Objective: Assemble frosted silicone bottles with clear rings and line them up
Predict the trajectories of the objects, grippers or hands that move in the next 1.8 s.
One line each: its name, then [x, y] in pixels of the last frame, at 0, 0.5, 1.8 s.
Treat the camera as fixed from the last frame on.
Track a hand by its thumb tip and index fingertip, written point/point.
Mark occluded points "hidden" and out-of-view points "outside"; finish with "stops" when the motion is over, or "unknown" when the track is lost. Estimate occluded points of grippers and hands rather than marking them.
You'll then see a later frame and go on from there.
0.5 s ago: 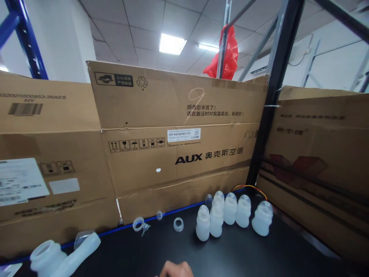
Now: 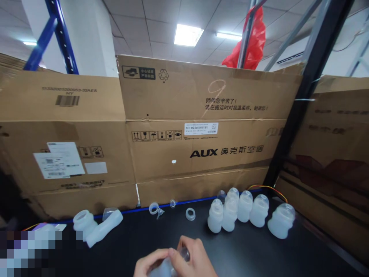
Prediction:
frosted silicone bottle with clear cap: [172, 265] [184, 262] [237, 244]
right hand: [169, 251]/[177, 262] [176, 250]/[180, 246] [155, 219]/[156, 210]

